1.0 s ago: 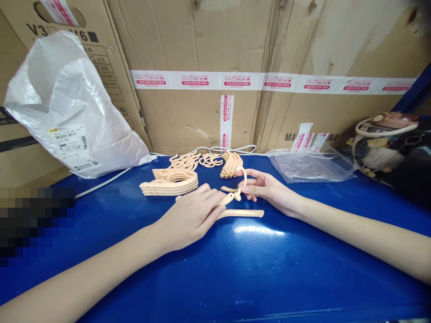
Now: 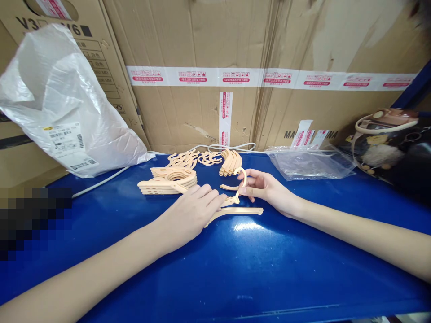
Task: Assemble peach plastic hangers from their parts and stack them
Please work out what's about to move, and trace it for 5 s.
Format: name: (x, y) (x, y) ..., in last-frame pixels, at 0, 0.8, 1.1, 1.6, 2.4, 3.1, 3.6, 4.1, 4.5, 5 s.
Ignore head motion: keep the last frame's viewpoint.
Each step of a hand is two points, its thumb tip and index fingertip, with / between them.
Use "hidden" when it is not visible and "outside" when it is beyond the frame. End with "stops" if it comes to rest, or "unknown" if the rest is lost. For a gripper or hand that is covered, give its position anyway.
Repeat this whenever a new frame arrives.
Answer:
peach hanger hook: (244, 180) (249, 175) (249, 174) (248, 174) (247, 177) (249, 178) (248, 179) (226, 166) (217, 164) (223, 170)
peach hanger arm: (225, 203) (222, 195) (223, 193) (223, 193) (224, 201) (226, 202) (225, 202) (207, 208) (197, 214) (197, 220)
peach hanger arm: (234, 211) (234, 211) (234, 211) (234, 211) (234, 211) (234, 211) (234, 211) (226, 228) (235, 193) (237, 194)
left hand: (213, 205)/(226, 201) (222, 201)/(222, 199) (221, 199)/(223, 196) (221, 198)/(225, 197) (224, 207)/(224, 203) (223, 207)/(226, 198) (228, 202)/(222, 208) (229, 192)/(230, 189) (219, 182)/(229, 185) (224, 188)/(231, 192)
right hand: (238, 191)/(238, 180) (241, 185)/(236, 162) (243, 184)/(238, 160) (242, 184)/(238, 164) (240, 190)/(234, 168) (241, 188)/(232, 169) (238, 191)/(234, 167) (236, 216)/(229, 221) (241, 200)/(239, 204) (238, 201)/(241, 198)

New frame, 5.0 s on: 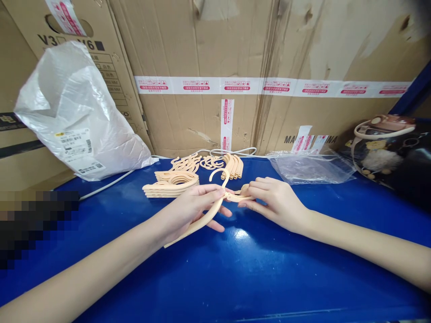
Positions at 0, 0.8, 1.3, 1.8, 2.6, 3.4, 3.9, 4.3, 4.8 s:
peach hanger hook: (226, 174) (226, 174) (230, 176) (231, 176) (233, 180) (253, 189) (243, 193) (240, 191) (244, 187)
peach hanger arm: (201, 223) (204, 222) (211, 215) (214, 215) (236, 210) (257, 204) (247, 208) (233, 211) (232, 213)
peach hanger arm: (239, 198) (235, 205) (235, 208) (236, 207) (243, 174) (250, 181) (239, 188) (236, 186) (247, 179)
small peach hanger clip: (245, 187) (245, 187) (245, 187) (245, 187) hidden (236, 196) (207, 209) (210, 201) (218, 193)
small peach hanger clip: (237, 192) (237, 192) (237, 192) (237, 192) (237, 192) (229, 202) (206, 215) (215, 209) (215, 209)
left hand: (227, 192)/(233, 196) (229, 197)/(233, 200) (235, 199)/(231, 212) (233, 200)/(227, 221) (249, 216)/(237, 226) (230, 243)/(232, 204) (202, 219)/(202, 212) (212, 200)/(208, 210) (220, 196)/(218, 207)
right hand: (240, 204)/(243, 202) (240, 211)/(242, 212) (241, 214)/(248, 218) (240, 214)/(246, 218) (247, 193)/(244, 197) (267, 180)/(265, 182) (249, 189)/(251, 189) (241, 214)/(244, 214) (240, 217)/(239, 209)

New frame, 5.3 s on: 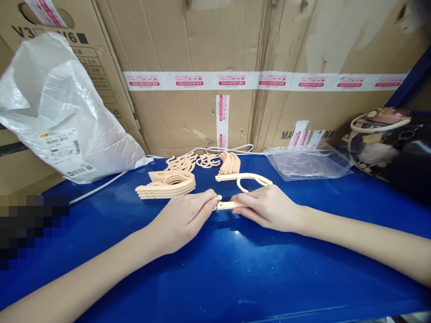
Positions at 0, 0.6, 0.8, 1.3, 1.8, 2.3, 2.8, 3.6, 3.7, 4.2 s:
peach hanger hook: (239, 184) (237, 183) (237, 184) (237, 187) (237, 189) (237, 191) (237, 191) (234, 193) (231, 187) (233, 206)
peach hanger arm: (230, 205) (231, 206) (231, 207) (229, 207) (229, 209) (230, 212) (231, 214) (233, 218) (230, 214) (238, 220)
peach hanger arm: (243, 176) (242, 175) (242, 176) (241, 181) (241, 182) (241, 185) (241, 185) (238, 185) (229, 180) (229, 197)
small peach hanger clip: (218, 198) (212, 206) (213, 207) (215, 208) (212, 212) (211, 216) (211, 217) (209, 219) (204, 216) hidden
left hand: (218, 200)/(212, 215) (223, 212)/(208, 220) (221, 211)/(208, 220) (220, 213)/(203, 216) (220, 214)/(204, 215) (219, 217)/(204, 219) (219, 217)/(203, 221) (217, 220)/(211, 228) (216, 217)/(211, 225) (212, 223)/(206, 228)
right hand: (236, 211)/(235, 206) (234, 212)/(228, 205) (235, 214)/(227, 205) (233, 213)/(226, 208) (234, 215)/(227, 210) (235, 219)/(228, 214) (235, 219)/(227, 215) (236, 227)/(228, 212) (240, 210)/(236, 203) (242, 188)/(245, 205)

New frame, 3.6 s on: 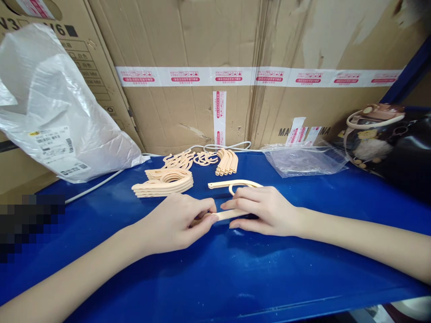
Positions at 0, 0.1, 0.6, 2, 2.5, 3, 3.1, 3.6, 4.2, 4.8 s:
peach hanger hook: (231, 189) (228, 184) (230, 203) (232, 181) (233, 177) (232, 177) (231, 179) (225, 202) (241, 221) (245, 236)
peach hanger arm: (230, 214) (227, 211) (235, 216) (231, 220) (230, 216) (227, 215) (228, 213) (230, 223) (232, 240) (254, 280)
peach hanger arm: (235, 182) (225, 177) (226, 194) (233, 171) (236, 168) (236, 168) (234, 171) (221, 191) (235, 217) (257, 240)
small peach hanger clip: (205, 216) (200, 213) hidden (221, 200) (226, 207) (213, 208) (214, 206) hidden hidden hidden
left hand: (214, 217)/(208, 225) (213, 214)/(208, 222) (209, 219)/(203, 225) (215, 226)/(228, 209) (214, 225)/(232, 211) (211, 219)/(230, 207) (211, 216)/(227, 208) (213, 215)/(223, 214) (215, 234)/(221, 237) (231, 260)/(238, 263)
right hand: (233, 223)/(225, 209) (237, 207)/(233, 200) (238, 185)/(242, 202) (248, 185)/(233, 183) (247, 183)/(235, 181) (246, 184)/(235, 181) (246, 186)/(234, 183) (243, 205)/(232, 209) (235, 199)/(234, 199) (217, 198)/(218, 198)

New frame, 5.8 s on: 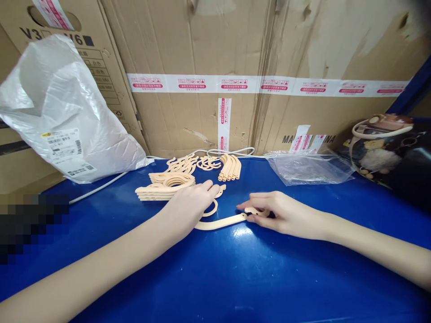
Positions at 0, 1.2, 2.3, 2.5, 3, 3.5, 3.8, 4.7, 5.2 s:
peach hanger hook: (215, 208) hidden hidden hidden hidden (216, 215) (220, 208) (225, 208) (236, 214)
peach hanger arm: (219, 190) (226, 186) (228, 189) (228, 190) (228, 191) (226, 194) (223, 191) (219, 190) (216, 227)
peach hanger arm: (220, 223) (234, 210) (237, 211) (237, 212) (238, 215) (225, 235) (229, 228) (240, 241) (244, 231)
small peach hanger clip: (253, 211) (253, 202) (250, 211) (250, 213) (254, 215) (257, 217) (257, 209) hidden hidden
left hand: (203, 195)/(214, 199) (237, 214)/(230, 220) (236, 217)/(240, 219) (235, 220)/(236, 223) (235, 222)/(236, 227) (215, 221)/(222, 223) (221, 216)/(227, 209) (228, 215)/(228, 208) (219, 208)/(232, 209)
right hand: (248, 216)/(237, 211) (246, 208)/(254, 216) (247, 212)/(255, 211) (248, 214)/(255, 211) (249, 219)/(256, 217) (262, 221)/(252, 231) (260, 208)/(247, 213) (263, 247)/(241, 246) (258, 216)/(244, 221)

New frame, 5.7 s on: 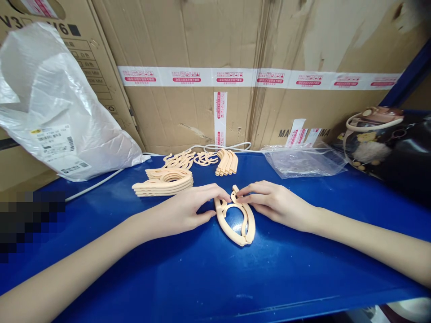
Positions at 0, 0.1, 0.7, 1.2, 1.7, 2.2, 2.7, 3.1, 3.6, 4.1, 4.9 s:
peach hanger hook: (239, 207) (240, 208) (232, 207) (227, 189) (227, 187) (226, 187) (169, 159) (168, 170) stops
peach hanger arm: (226, 228) (227, 229) (233, 231) (229, 214) (229, 212) (230, 213) (168, 169) (168, 179) stops
peach hanger arm: (251, 220) (252, 221) (235, 203) (235, 183) (235, 181) (235, 182) (171, 155) (170, 164) stops
small peach hanger clip: (221, 206) (222, 207) (212, 218) (213, 205) (213, 203) (214, 205) hidden hidden hidden hidden hidden
small peach hanger clip: (235, 195) (234, 195) (216, 203) hidden hidden hidden hidden hidden hidden hidden hidden
left hand: (218, 211)/(236, 203) (218, 213)/(235, 203) (224, 234)/(233, 193) (224, 218)/(232, 186) (225, 218)/(220, 192) (223, 214)/(227, 189) (166, 172)/(167, 152) (163, 181)/(165, 161) stops
right hand: (251, 204)/(236, 204) (251, 204)/(234, 206) (246, 213)/(233, 203) (246, 197)/(254, 206) (248, 194)/(252, 202) (247, 195)/(255, 205) (248, 215)/(233, 196) stops

